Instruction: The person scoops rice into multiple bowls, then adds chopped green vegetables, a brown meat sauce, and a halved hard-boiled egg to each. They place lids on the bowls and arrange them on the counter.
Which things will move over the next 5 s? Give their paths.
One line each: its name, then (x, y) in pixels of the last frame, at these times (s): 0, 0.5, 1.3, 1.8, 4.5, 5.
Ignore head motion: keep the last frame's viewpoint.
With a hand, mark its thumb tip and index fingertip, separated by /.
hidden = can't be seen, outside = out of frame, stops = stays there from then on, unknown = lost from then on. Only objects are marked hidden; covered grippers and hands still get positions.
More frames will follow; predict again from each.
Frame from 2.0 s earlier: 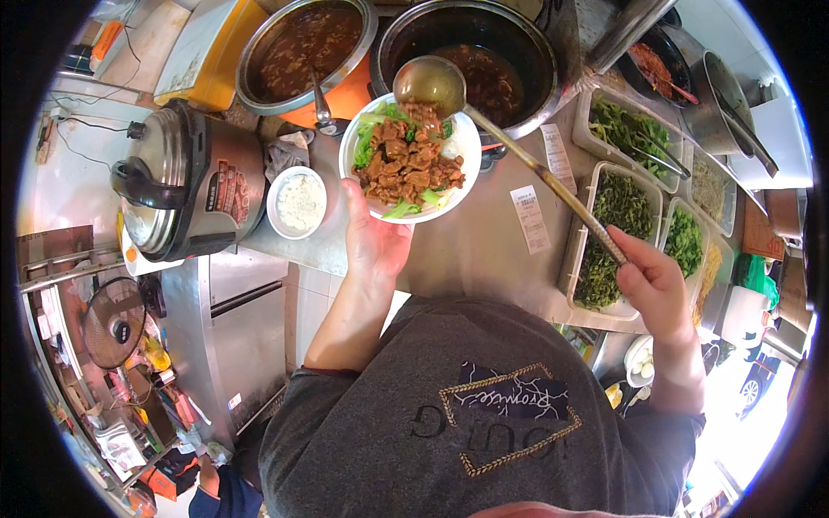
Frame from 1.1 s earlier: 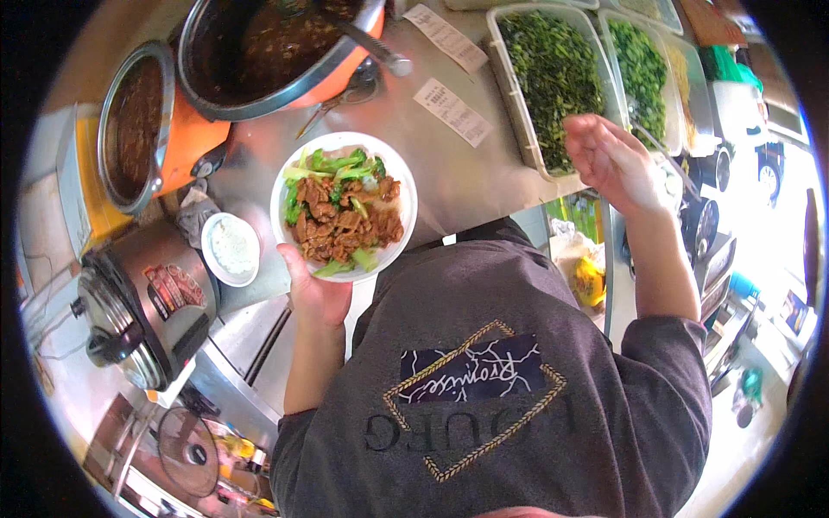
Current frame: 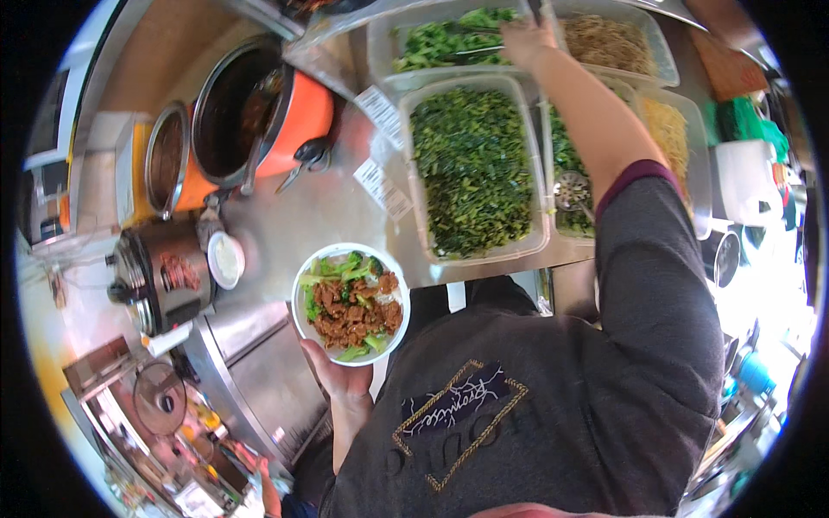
white bowl of meat and broccoli: (351, 304) (348, 264) (561, 315) (603, 352) (287, 265) (282, 251)
metal tongs: (482, 47) (529, 62) (652, 416) (618, 378) hidden hidden
clear plastic lid: hidden hidden hidden hidden (515, 169) (282, 249)
brown braised egg piece: hidden hidden (659, 388) (643, 370) (319, 249) (328, 241)
left hand: (297, 338)/(319, 300) (292, 288)/(323, 258) (521, 259)/(529, 247) (590, 305)/(580, 285) (264, 267)/(282, 254) (262, 250)/(276, 239)
right hand: (503, 48)/(500, 24) (550, 78)/(557, 54) (631, 440)/(643, 435) (610, 407)/(621, 410) (607, 128)/(620, 74) (312, 215)/(324, 204)

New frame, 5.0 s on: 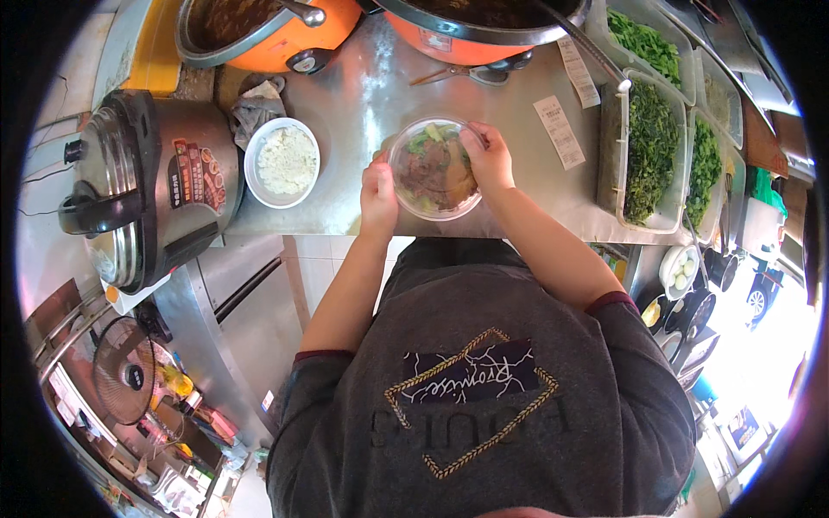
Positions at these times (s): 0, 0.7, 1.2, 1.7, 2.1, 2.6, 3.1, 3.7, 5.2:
white bowl of meat and broccoli: (437, 170) (432, 176) (411, 180) (431, 186) (396, 243) (254, 317) (195, 363) stops
clear plastic lid: (437, 167) (433, 173) (413, 177) (432, 183) (395, 241) (251, 317) (194, 362) stops
short paper order slip: (558, 132) (558, 132) (559, 130) (404, 199) (299, 293) (225, 355) hidden hidden hidden
brown braised egg piece: (457, 171) (445, 176) (435, 181) (425, 198) (415, 215) (255, 308) hidden hidden hidden
left hand: (382, 161)/(389, 151) (417, 183)/(402, 147) (394, 189)/(384, 173) (412, 195)/(400, 173) (303, 275)/(307, 263) (246, 345)/(245, 324) (176, 321)/(176, 316) (179, 323)/(176, 308) (474, 186)/(451, 153)
right hand: (463, 134)/(472, 126) (436, 168)/(439, 132) (554, 165)/(551, 149) (462, 185)/(484, 144) (426, 232)/(405, 214) (272, 296)/(267, 280) unknown

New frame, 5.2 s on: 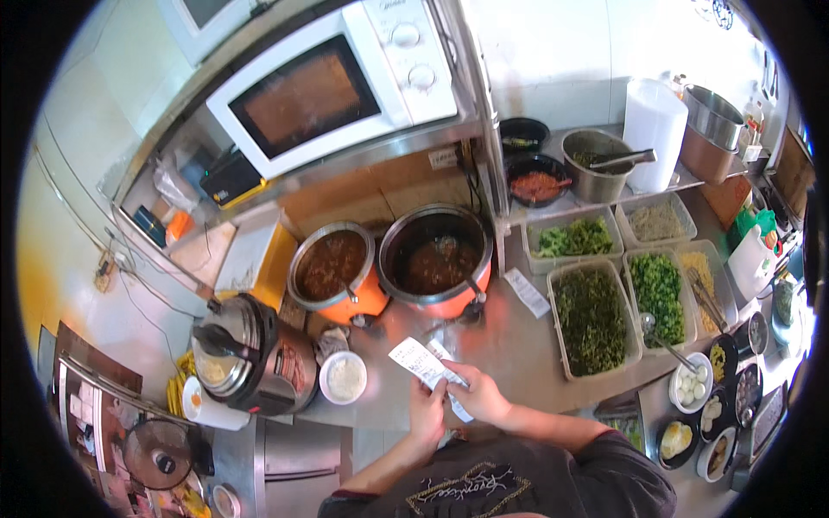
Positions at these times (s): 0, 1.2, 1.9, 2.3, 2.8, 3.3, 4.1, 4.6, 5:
long paper order slip: (429, 370) (434, 365) (477, 362) stops
white bowl of rice: (343, 378) (343, 378) (343, 378) (341, 380) (461, 367) (540, 324) (535, 327) (576, 323) (557, 323)
perforated metal spoon: (668, 347) (668, 347) (668, 347) (668, 347) (671, 334) (619, 346) (626, 336) (619, 322) (611, 317)
scoop of chopped greens: hidden hidden hidden hidden hidden hidden (593, 324) (571, 315) (546, 317)
left hand: (443, 378)/(431, 364) (418, 334)/(425, 319) (345, 401)/(358, 401) (335, 396)/(333, 393) (433, 391)/(435, 382) (500, 336)/(512, 322) (498, 335)/(502, 327) (532, 321)/(551, 316) (512, 327)/(525, 316)
right hand: (449, 386)/(449, 358) (460, 398)/(457, 388) (481, 388)/(487, 368) (653, 352)/(655, 335) (688, 354)/(683, 339) (644, 366)/(633, 341) (643, 343)/(629, 339) (627, 349)/(619, 324) (621, 344)/(618, 323)

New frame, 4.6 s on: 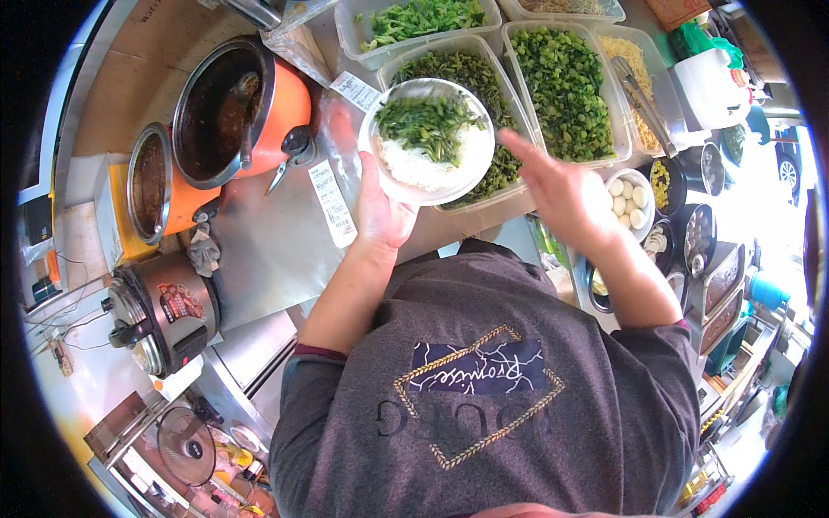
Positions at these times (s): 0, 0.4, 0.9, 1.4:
metal tongs: (642, 104) (642, 104) (627, 95) (660, 140)
white bowl of rice: (426, 142) (393, 149) (406, 151) (464, 121)
perforated metal spoon: (500, 136) (493, 121) (501, 158) (501, 158)
scoop of chopped greens: (424, 124) (385, 135) (377, 145) (418, 121)
left hand: (358, 152)/(395, 130) (330, 170)/(355, 140) (324, 175)/(354, 147) (364, 137)/(392, 116)
right hand: (520, 179)/(500, 140) (514, 162)/(506, 130) (638, 121)/(646, 119) (670, 151)/(682, 131)

